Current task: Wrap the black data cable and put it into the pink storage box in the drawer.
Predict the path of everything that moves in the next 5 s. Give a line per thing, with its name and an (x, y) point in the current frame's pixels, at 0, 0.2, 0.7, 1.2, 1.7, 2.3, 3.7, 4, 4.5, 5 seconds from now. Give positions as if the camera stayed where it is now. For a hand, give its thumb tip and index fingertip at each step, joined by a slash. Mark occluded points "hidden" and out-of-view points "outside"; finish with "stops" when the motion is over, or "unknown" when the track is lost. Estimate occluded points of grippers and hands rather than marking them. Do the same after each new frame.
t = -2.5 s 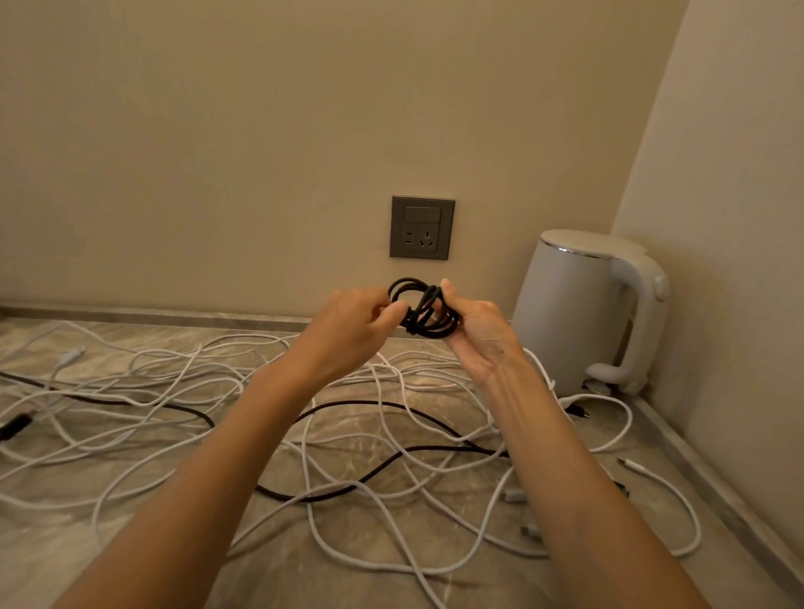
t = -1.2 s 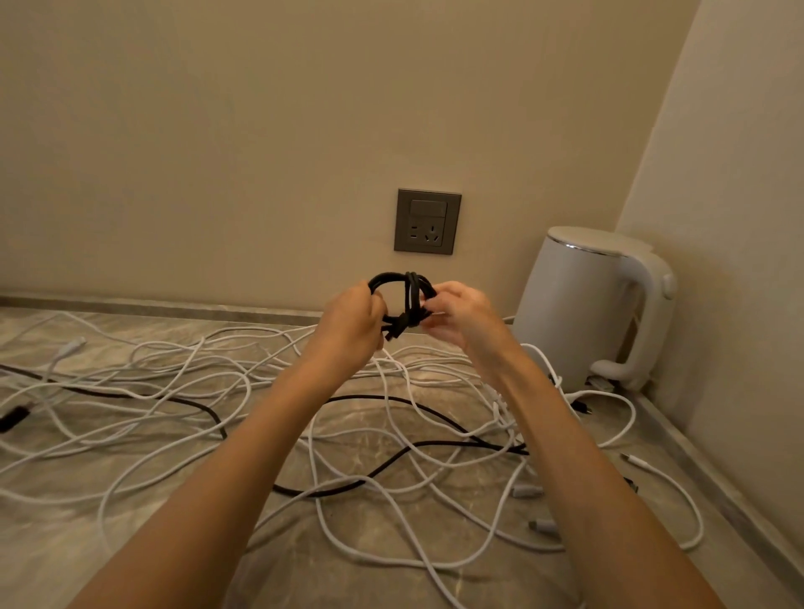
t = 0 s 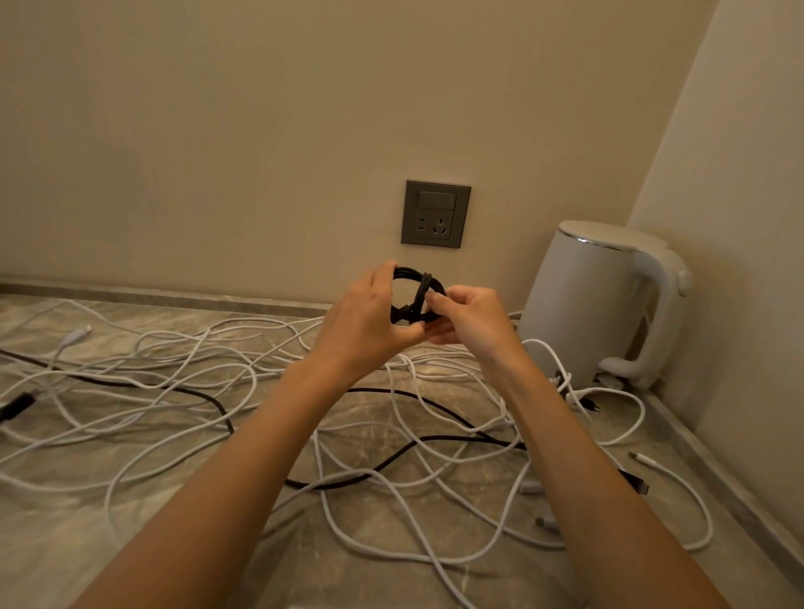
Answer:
black data cable: (416, 296) (415, 302) (421, 308) (406, 335) (405, 345) (355, 335) hidden hidden outside outside
left hand: (431, 319)/(406, 261) (434, 323)/(408, 275) (419, 329)/(412, 282) (394, 295)/(414, 275) (399, 331)/(401, 325) (328, 321)/(334, 321) unknown
right hand: (427, 292)/(420, 309) (426, 298)/(421, 317) (429, 304)/(430, 328) (419, 324)/(419, 332) (414, 327)/(417, 334) (367, 310)/(356, 317) unknown

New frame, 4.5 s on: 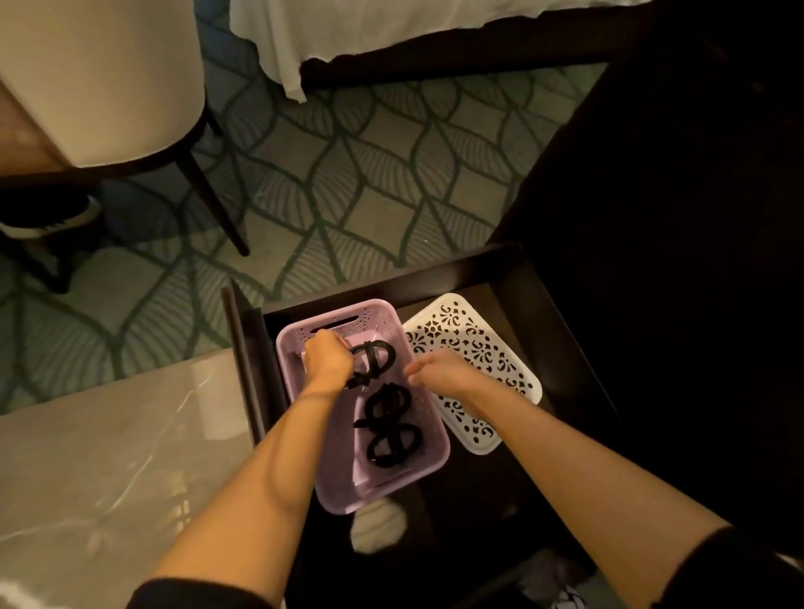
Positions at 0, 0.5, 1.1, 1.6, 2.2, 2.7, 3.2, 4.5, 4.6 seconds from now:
left hand: (340, 354)/(345, 348) (346, 352)/(349, 351) (348, 359)/(349, 362) (357, 350)/(332, 339) outside unknown
right hand: (417, 378)/(402, 372) (413, 379)/(401, 379) (410, 379)/(403, 374) (450, 359)/(441, 358) unknown

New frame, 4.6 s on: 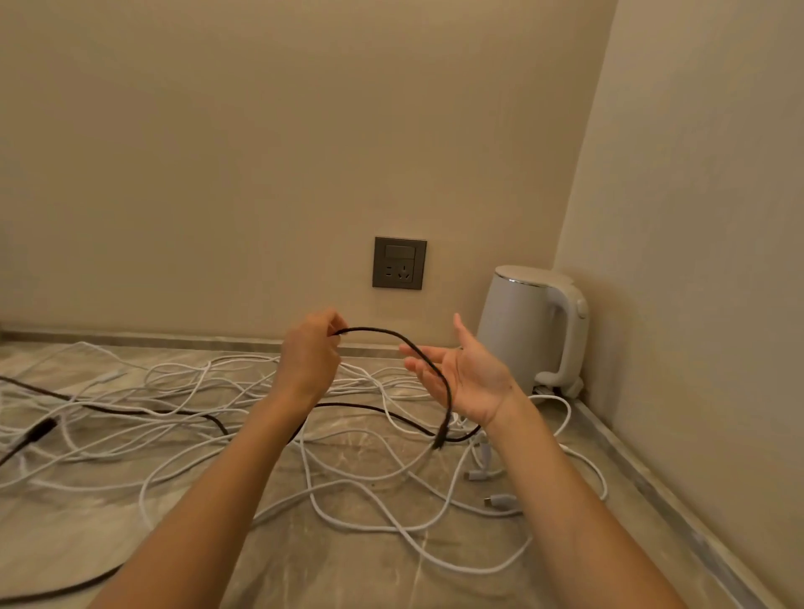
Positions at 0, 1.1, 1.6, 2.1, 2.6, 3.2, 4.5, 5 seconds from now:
black data cable: (299, 429) (339, 443) (328, 413) (410, 354) (411, 339) (444, 363) (418, 356) (420, 373)
left hand: (329, 333)/(345, 329) (398, 401)/(407, 406) (409, 388)/(401, 398) (408, 338)/(393, 340) (397, 316)/(385, 328) (435, 385)/(430, 411) (399, 321)/(395, 329) (392, 345)/(403, 357)
right hand: (442, 319)/(397, 351) (450, 303)/(445, 335) (441, 302)/(422, 331) (426, 302)/(392, 352) (421, 295)/(422, 347) (489, 293)/(475, 326) (424, 304)/(425, 364) unknown

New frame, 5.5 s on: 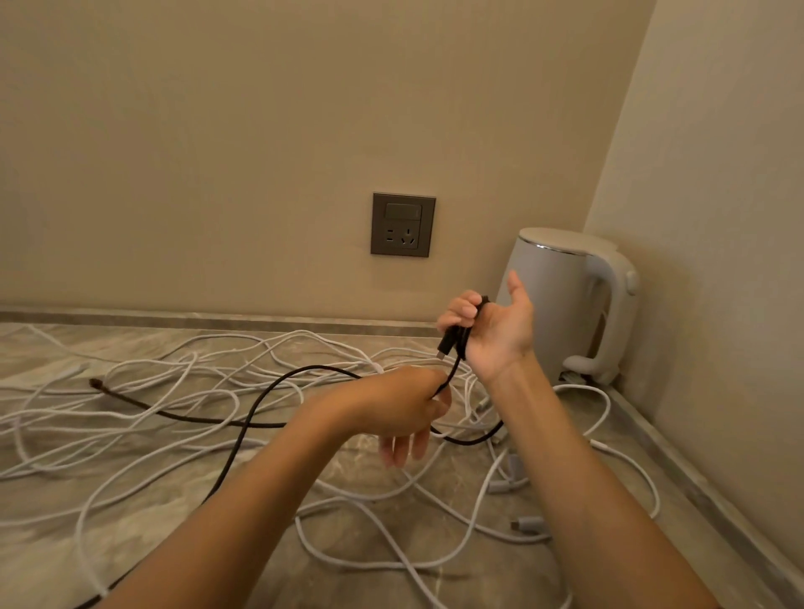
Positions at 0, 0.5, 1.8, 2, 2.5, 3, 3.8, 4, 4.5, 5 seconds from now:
black data cable: (459, 337) (451, 332) (445, 326) (442, 332) (441, 333) (428, 323) (410, 323) (410, 315) (446, 287) (444, 291)
left hand: (443, 397)/(444, 404) (439, 356)/(430, 379) (422, 304)/(441, 340) (415, 305)/(430, 350) (400, 305)/(419, 346) (391, 289)/(403, 332) (392, 276)/(386, 304) (384, 267)/(378, 288) (421, 305)/(433, 316) (436, 325)/(438, 314)
right hand: (511, 269)/(478, 298) (464, 256)/(431, 347) (472, 249)/(473, 338) (464, 265)/(467, 346) (501, 290)/(469, 329) (463, 287)/(445, 325) (425, 283)/(427, 301) (433, 276)/(431, 298) (484, 263)/(475, 282) (481, 265)/(468, 281)

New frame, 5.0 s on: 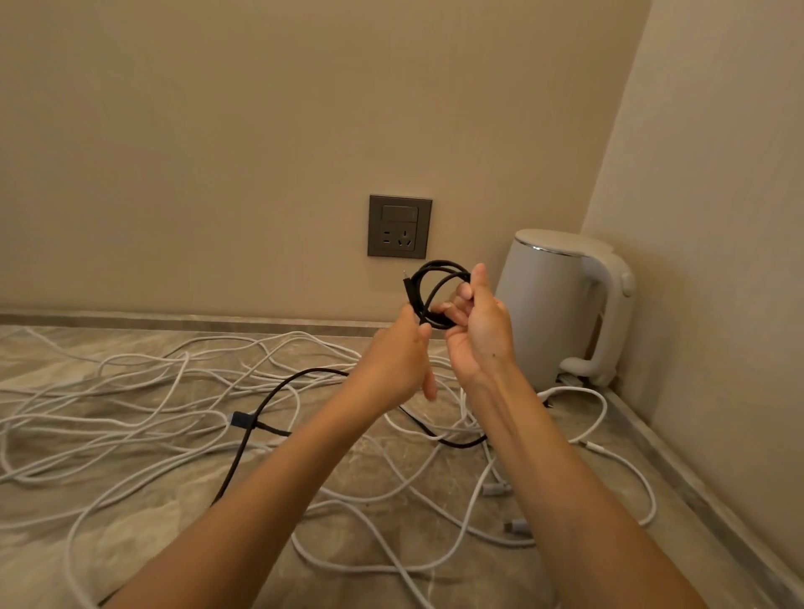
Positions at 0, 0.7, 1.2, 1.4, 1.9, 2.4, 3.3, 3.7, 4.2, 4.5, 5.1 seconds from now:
black data cable: (438, 294) (423, 319) (397, 359) (398, 351) (449, 297) (430, 294) (395, 386) (390, 366) (388, 357) (397, 346) (381, 359)
left hand: (431, 328)/(433, 316) (389, 335)/(380, 351) (385, 287)/(373, 297) (397, 278)/(388, 295) (428, 304)/(431, 318) (407, 317)/(410, 335) (386, 351)/(390, 351) (380, 322)/(390, 316) (385, 304)/(390, 297) (394, 316)/(397, 307) (362, 299)/(372, 298)
right hand: (476, 267)/(462, 284) (436, 275)/(453, 299) (393, 315)/(409, 338) (397, 307)/(397, 328) (473, 272)/(465, 281) (458, 271)/(456, 283) (389, 345)/(407, 374) (386, 335)/(375, 347) (385, 335)/(369, 338) (395, 333)/(376, 332) (373, 336)/(365, 356)

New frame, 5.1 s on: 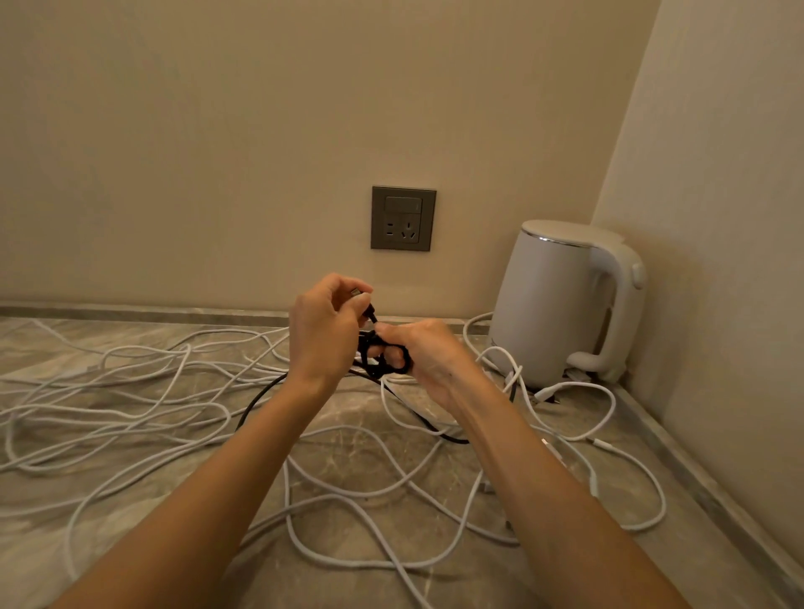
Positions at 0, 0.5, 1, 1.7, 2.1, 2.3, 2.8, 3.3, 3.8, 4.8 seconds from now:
black data cable: (382, 352) (389, 347) (404, 318) (396, 322) (393, 325) (394, 333) (387, 332) (375, 326) (379, 333) (402, 339)
left hand: (362, 290)/(373, 289) (374, 284)/(384, 279) (412, 310)/(414, 310) (396, 326)/(382, 319) (387, 329)/(381, 321) (387, 335)/(385, 327) (382, 325)/(378, 316) (360, 303)/(353, 309) (362, 316)/(355, 322) (405, 337)/(401, 330)
right hand: (374, 329)/(366, 349) (385, 324)/(376, 326) (403, 297)/(393, 305) (398, 302)/(383, 309) (395, 304)/(384, 300) (393, 310)/(370, 300) (387, 313)/(374, 312) (380, 308)/(360, 302) (376, 312)/(357, 311) (399, 312)/(379, 327)

